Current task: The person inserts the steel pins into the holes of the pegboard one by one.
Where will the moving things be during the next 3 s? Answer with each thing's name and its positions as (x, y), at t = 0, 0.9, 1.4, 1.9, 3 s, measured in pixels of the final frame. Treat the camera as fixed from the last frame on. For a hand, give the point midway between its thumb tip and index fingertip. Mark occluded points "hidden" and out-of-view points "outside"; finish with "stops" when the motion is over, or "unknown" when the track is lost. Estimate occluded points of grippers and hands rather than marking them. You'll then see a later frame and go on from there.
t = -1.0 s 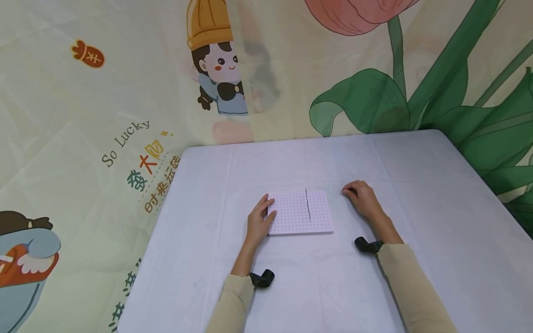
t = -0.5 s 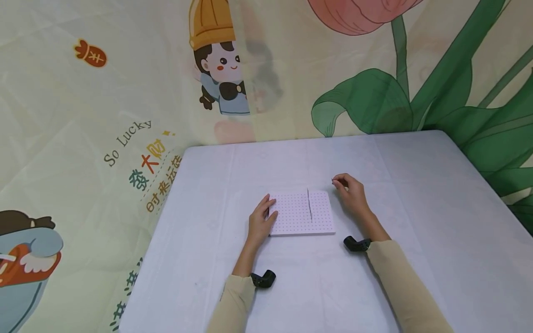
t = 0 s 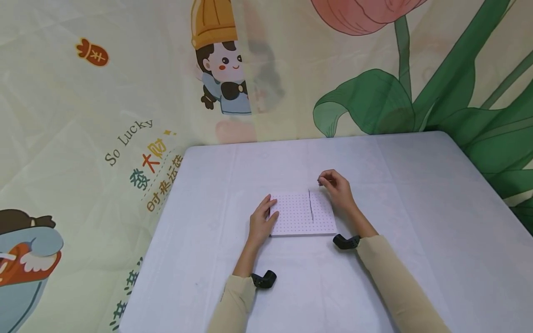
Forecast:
thin steel pin: (319, 183) (309, 189) stops
right hand: (319, 178) (309, 186) stops

